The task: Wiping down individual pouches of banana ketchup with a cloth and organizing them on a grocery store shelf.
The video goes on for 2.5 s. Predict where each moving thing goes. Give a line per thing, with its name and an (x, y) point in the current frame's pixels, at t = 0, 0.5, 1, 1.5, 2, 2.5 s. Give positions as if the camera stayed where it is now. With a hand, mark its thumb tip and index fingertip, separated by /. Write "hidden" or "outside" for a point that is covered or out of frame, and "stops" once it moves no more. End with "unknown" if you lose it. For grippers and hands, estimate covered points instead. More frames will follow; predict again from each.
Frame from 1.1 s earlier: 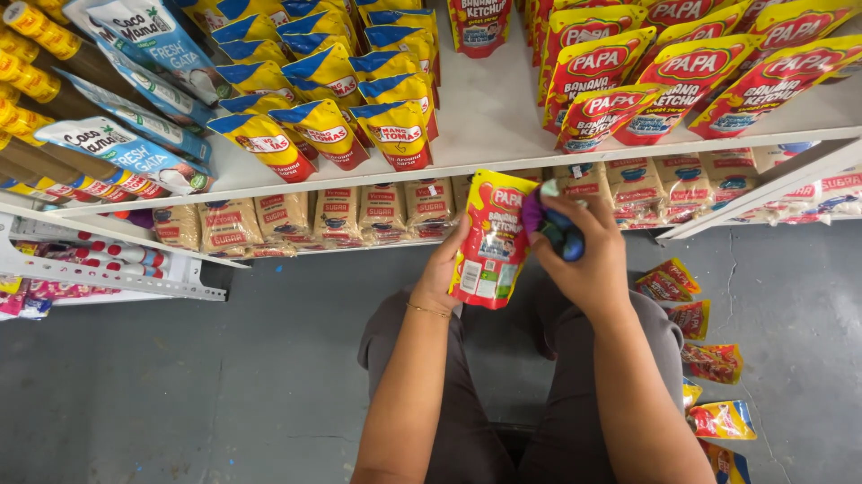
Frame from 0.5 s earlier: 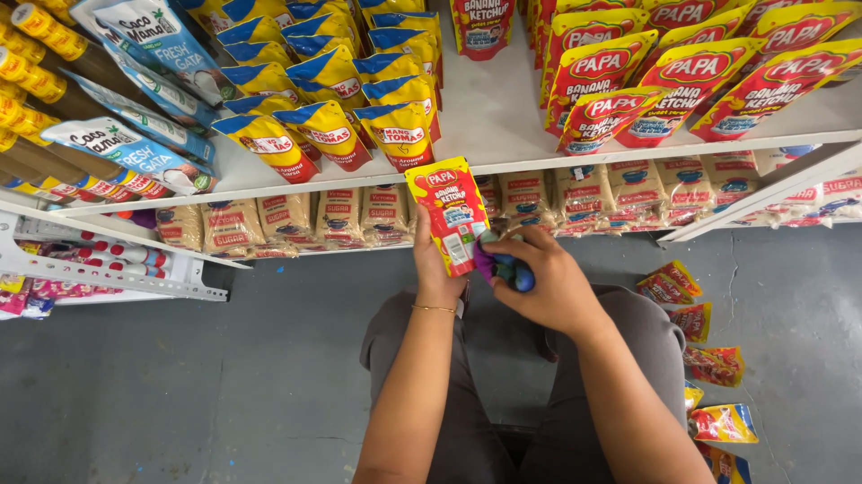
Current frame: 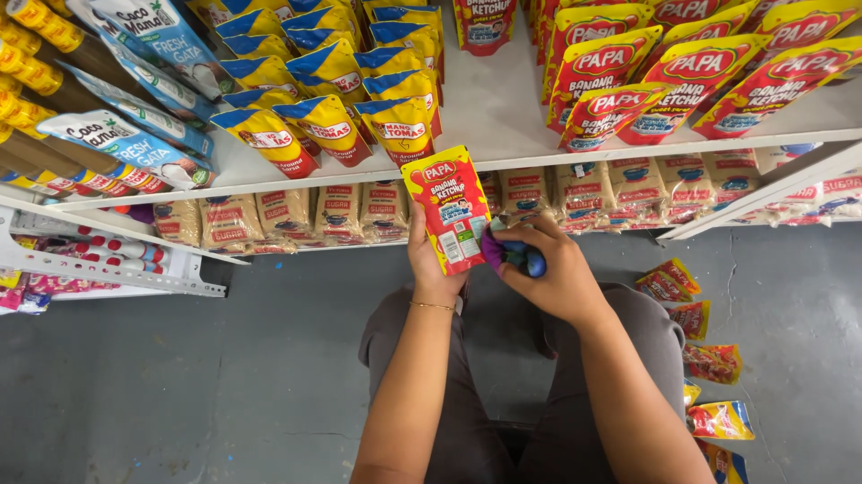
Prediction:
red and yellow banana ketchup pouch: (450, 211) (471, 215) (490, 215) (496, 224) stops
purple, blue and green cloth: (512, 253) (510, 251) (502, 258) (516, 246) (530, 238) (541, 230)
left hand: (411, 201)/(443, 188) (436, 208)/(471, 193) (459, 213)/(479, 199) (480, 217)/(484, 193) (459, 213)/(486, 198) (456, 216)/(492, 204)
right hand: (503, 274)/(493, 237) (499, 272)/(493, 233) (492, 279)/(487, 239) (505, 264)/(503, 225) (514, 253)/(516, 218) (528, 248)/(531, 211)

